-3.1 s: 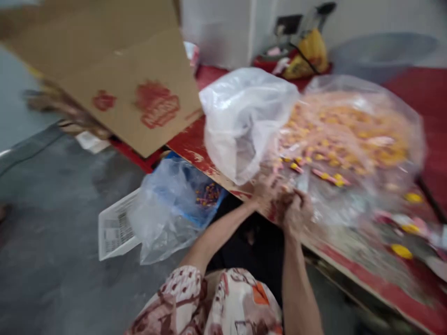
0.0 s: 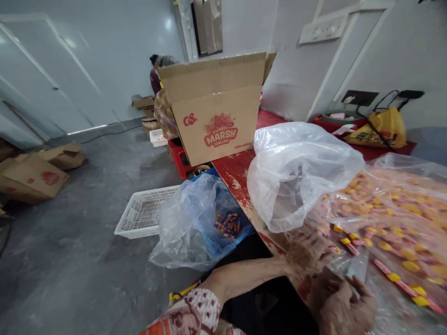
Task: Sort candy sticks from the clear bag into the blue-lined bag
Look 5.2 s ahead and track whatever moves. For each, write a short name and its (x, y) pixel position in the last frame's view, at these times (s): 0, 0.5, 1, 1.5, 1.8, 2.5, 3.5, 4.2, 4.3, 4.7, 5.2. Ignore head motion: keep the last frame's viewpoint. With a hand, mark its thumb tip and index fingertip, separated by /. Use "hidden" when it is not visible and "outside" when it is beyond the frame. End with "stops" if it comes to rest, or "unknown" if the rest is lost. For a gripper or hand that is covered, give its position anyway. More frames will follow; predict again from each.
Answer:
pink candy stick with yellow cap: hidden hidden (328, 261) (303, 250) (304, 250) (305, 251) (314, 260) (327, 264) (325, 258) (315, 249) (317, 252)
pink candy stick with yellow cap: hidden hidden hidden (328, 251) (327, 249) (326, 244) (324, 254) (333, 254) (334, 252) (325, 240) hidden
left hand: (333, 258)/(333, 254) (336, 268)/(325, 273) (324, 251)/(323, 252) (333, 240)/(322, 237) unknown
right hand: (336, 280)/(347, 277) (337, 281)/(350, 281) (346, 278)/(347, 270) (336, 266)/(328, 257) (352, 275)/(345, 264) (342, 273)/(344, 263) (341, 269)/(341, 264) (340, 266)/(336, 262) (338, 264)/(335, 261) (340, 267)/(333, 259) (341, 272)/(333, 261)

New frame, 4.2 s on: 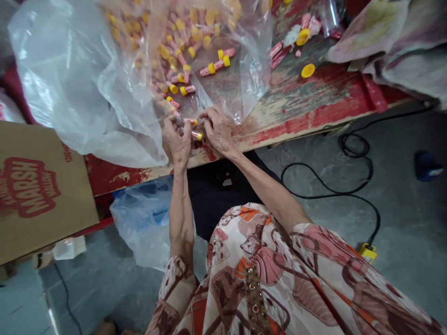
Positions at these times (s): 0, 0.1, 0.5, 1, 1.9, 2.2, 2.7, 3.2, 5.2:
pink candy stick with yellow cap: (191, 122) (189, 120) (180, 120) hidden hidden (190, 116) stops
left hand: (189, 117)/(184, 119) (180, 114)/(183, 121) (175, 118)/(171, 121) (190, 122)/(185, 122) (182, 120)/(180, 117) (174, 125)/(171, 122) (189, 128)/(190, 122) (193, 105)/(194, 103) (198, 133)/(196, 122)
right hand: (203, 118)/(198, 121) (201, 120)/(197, 122) (203, 120)/(196, 122) (207, 121)/(199, 123) (208, 123)/(200, 124) (209, 122)/(201, 123) (209, 120)/(202, 113) (210, 121)/(201, 112) (211, 122)/(208, 118)

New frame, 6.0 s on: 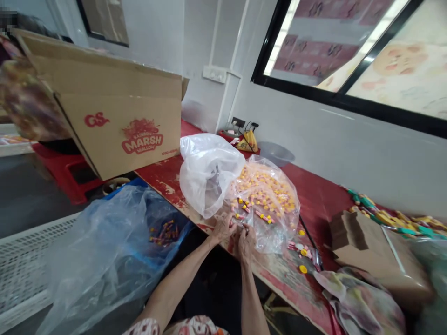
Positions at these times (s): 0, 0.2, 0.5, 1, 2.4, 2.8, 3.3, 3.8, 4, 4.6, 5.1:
pink candy stick with yellow cap: hidden hidden hidden hidden hidden (234, 222) (229, 222) (214, 223) (214, 227) (170, 230) hidden
pink candy stick with yellow cap: (262, 214) (262, 214) (262, 214) (262, 214) (262, 214) (262, 214) (255, 218) (255, 219) (258, 223) stops
left hand: (232, 225)/(235, 220) (233, 218)/(236, 215) (232, 223)/(238, 216) (231, 221)/(233, 220) (238, 223)/(238, 219) (238, 221)/(237, 208) (234, 223)/(234, 218) (218, 224)/(217, 218) (220, 224)/(219, 216) (179, 223)/(172, 223) (243, 219)/(247, 216)
right hand: (244, 229)/(241, 226) (244, 229)/(240, 226) (244, 229)/(241, 226) (247, 230)/(245, 225) (268, 225)/(269, 218) (268, 223)/(267, 219) (255, 217)/(252, 217) (254, 223)/(254, 218) (256, 224)/(257, 218) (253, 223)/(254, 222) (256, 223)/(255, 223)

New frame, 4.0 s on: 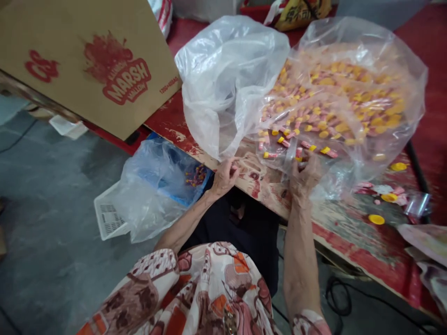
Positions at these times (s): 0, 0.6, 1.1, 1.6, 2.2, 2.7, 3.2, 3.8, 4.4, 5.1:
pink candy stick with yellow cap: (233, 171) (189, 177) hidden hidden hidden hidden hidden hidden hidden hidden
pink candy stick with yellow cap: (270, 154) (270, 154) hidden hidden hidden (194, 169) hidden hidden hidden hidden
pink candy stick with yellow cap: (300, 159) (293, 160) (294, 159) (293, 159) (292, 159) (290, 156) (285, 159) (285, 157) (277, 158) (276, 162)
left hand: (240, 167)/(238, 159) (196, 171)/(191, 170) (275, 157)/(282, 152) (275, 162)/(283, 160) (265, 166)/(270, 163) (196, 167)/(194, 169) (229, 117)/(232, 110) (222, 123)/(219, 120) (267, 145)/(266, 142) (283, 155)/(283, 155)
right hand: (296, 161)/(300, 153) (292, 160)/(293, 159) (297, 161)/(294, 160) (295, 159)/(292, 158) (293, 161)/(294, 159) (291, 160)/(289, 158) (289, 159)/(286, 158) (289, 159)/(287, 157) (283, 156)/(276, 160) (305, 162)/(297, 156)

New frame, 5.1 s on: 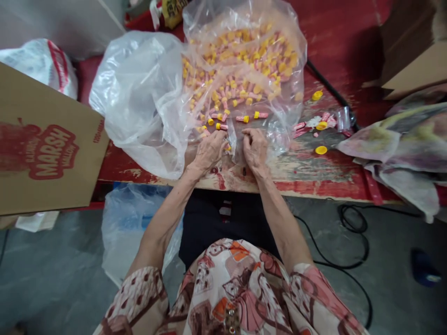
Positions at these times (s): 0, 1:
pink candy stick with yellow cap: (228, 148) (213, 150)
left hand: (226, 141)/(227, 140) (210, 145)/(209, 145)

